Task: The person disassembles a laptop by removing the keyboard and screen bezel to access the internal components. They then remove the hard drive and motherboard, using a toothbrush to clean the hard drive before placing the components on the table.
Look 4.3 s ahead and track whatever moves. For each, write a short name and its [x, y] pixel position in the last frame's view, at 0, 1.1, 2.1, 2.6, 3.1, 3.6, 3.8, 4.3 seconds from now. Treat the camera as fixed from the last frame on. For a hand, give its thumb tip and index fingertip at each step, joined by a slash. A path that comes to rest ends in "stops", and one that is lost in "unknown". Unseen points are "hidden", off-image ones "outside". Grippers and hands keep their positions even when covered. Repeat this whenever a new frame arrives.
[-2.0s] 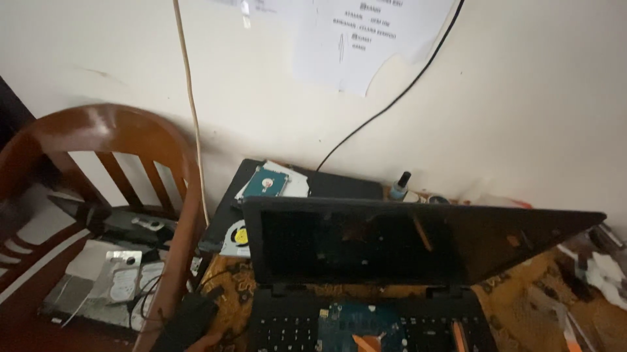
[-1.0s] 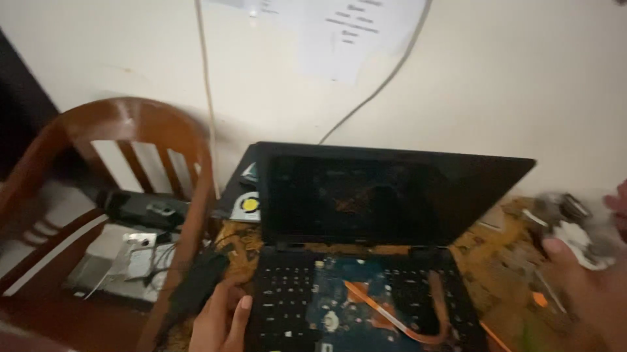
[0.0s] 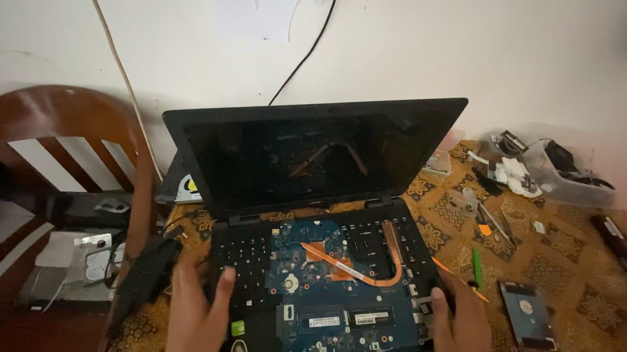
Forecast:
black Acer laptop: [312, 200] [337, 206] [334, 205] stops
left hand: [227, 271]/[201, 249] [221, 172]/[242, 165] [226, 156]/[226, 186] [226, 165]/[219, 182] [284, 268]/[277, 249] [302, 296]/[275, 262] [301, 294]/[274, 266] [305, 292]/[270, 266]
right hand: [437, 284]/[440, 270] [441, 292]/[446, 301] [445, 295]/[451, 299] [442, 296]/[451, 301] [372, 304]/[374, 279] [372, 303]/[374, 289] [371, 307]/[372, 292] [360, 304]/[365, 273]

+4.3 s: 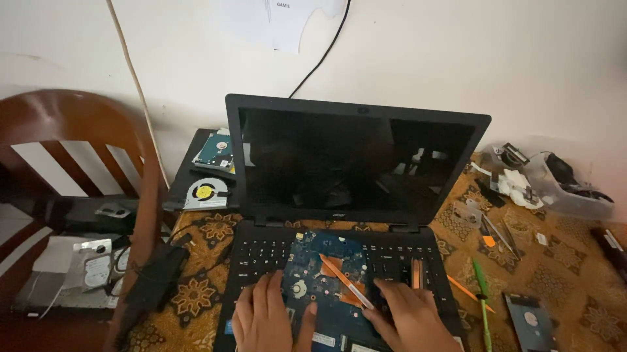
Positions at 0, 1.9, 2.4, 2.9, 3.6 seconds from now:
blue motherboard with copper heat pipe: [339, 301] outside outside stops
right hand: [368, 314]/[373, 283] outside unknown

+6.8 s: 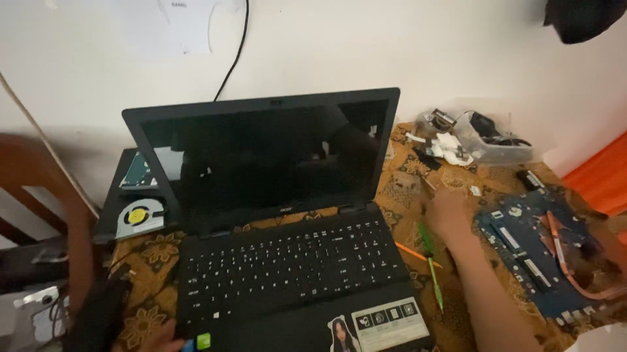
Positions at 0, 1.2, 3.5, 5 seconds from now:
metal pry tool with orange tip: [435, 193] [435, 220] outside outside
left hand: [160, 323]/[178, 310] [183, 319]/[186, 305] outside/[193, 334] outside/[154, 347]
right hand: [437, 204]/[440, 209] [443, 234]/[428, 235] outside outside

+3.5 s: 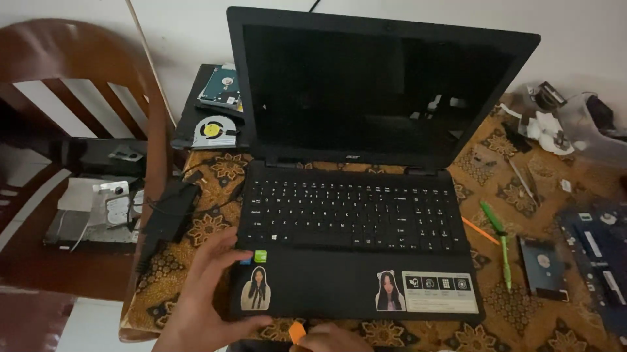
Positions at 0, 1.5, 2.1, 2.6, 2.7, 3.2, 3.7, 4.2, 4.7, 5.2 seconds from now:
metal pry tool with orange tip: [299, 336] [251, 325] [246, 331] [243, 332] [243, 330] [246, 328] hidden hidden hidden hidden
left hand: [270, 317]/[255, 253] [215, 274]/[218, 254] [230, 256]/[230, 238] [236, 255]/[227, 231] [235, 244]/[226, 223] [256, 195]/[245, 190] [335, 192]/[328, 163] [344, 170]/[329, 170] [345, 173]/[330, 171] [361, 193]/[350, 167]
right hand: outside [236, 331]/[239, 344] [245, 341]/[245, 340] [237, 341]/[238, 351] [238, 336]/outside [234, 338]/outside [449, 229]/[441, 226] [467, 194]/[458, 197] [474, 194]/[456, 209] [468, 198]/[460, 206]

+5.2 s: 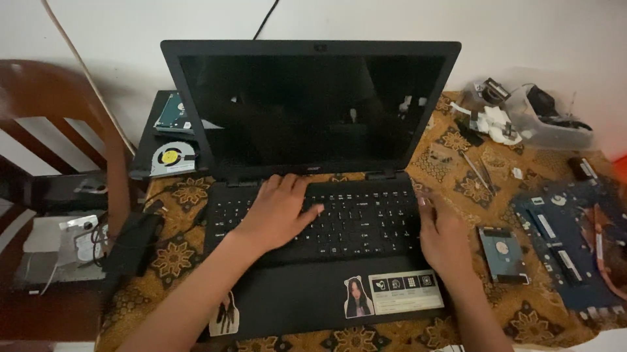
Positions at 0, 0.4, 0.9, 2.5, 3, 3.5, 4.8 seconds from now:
metal pry tool with orange tip: hidden [371, 291] [369, 308] hidden hidden [229, 348] outside
left hand: [321, 206]/[310, 181] [331, 324]/[344, 244] [303, 341]/[312, 263] [204, 302]/[186, 279] [221, 247]/[196, 230] [211, 239]/[197, 235] [216, 196]/[210, 186]
right hand: [423, 200]/[419, 208] [367, 278]/[372, 263] [365, 324]/[359, 277] unknown

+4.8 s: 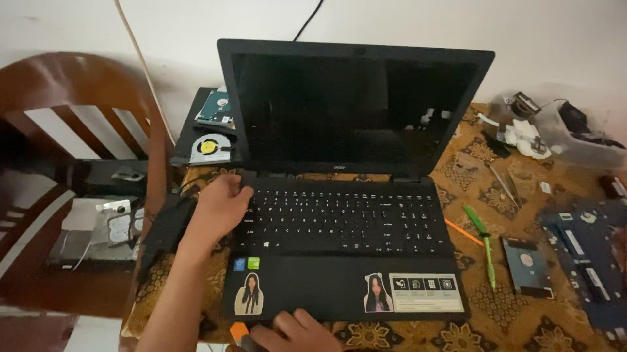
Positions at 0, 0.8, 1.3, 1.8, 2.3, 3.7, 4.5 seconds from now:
metal pry tool with orange tip: [243, 338] [229, 344] [273, 340] [365, 340] [447, 343] [468, 330] [474, 327]
black keyboard panel with stickers: [341, 243] [341, 243] [341, 243] [341, 243] [341, 243] [351, 245] [354, 227]
left hand: [250, 186]/[243, 178] [255, 220]/[251, 217] [259, 227]/[234, 206] [262, 229]/[232, 203] [261, 233]/[242, 225] [413, 310]/[405, 302] [434, 262]/[420, 264]
right hand: [241, 338]/[259, 343] outside/[225, 349] outside/[264, 349] [367, 321]/[350, 333] [463, 349]/[441, 331] [451, 340]/[450, 321] [464, 347]/[458, 318]

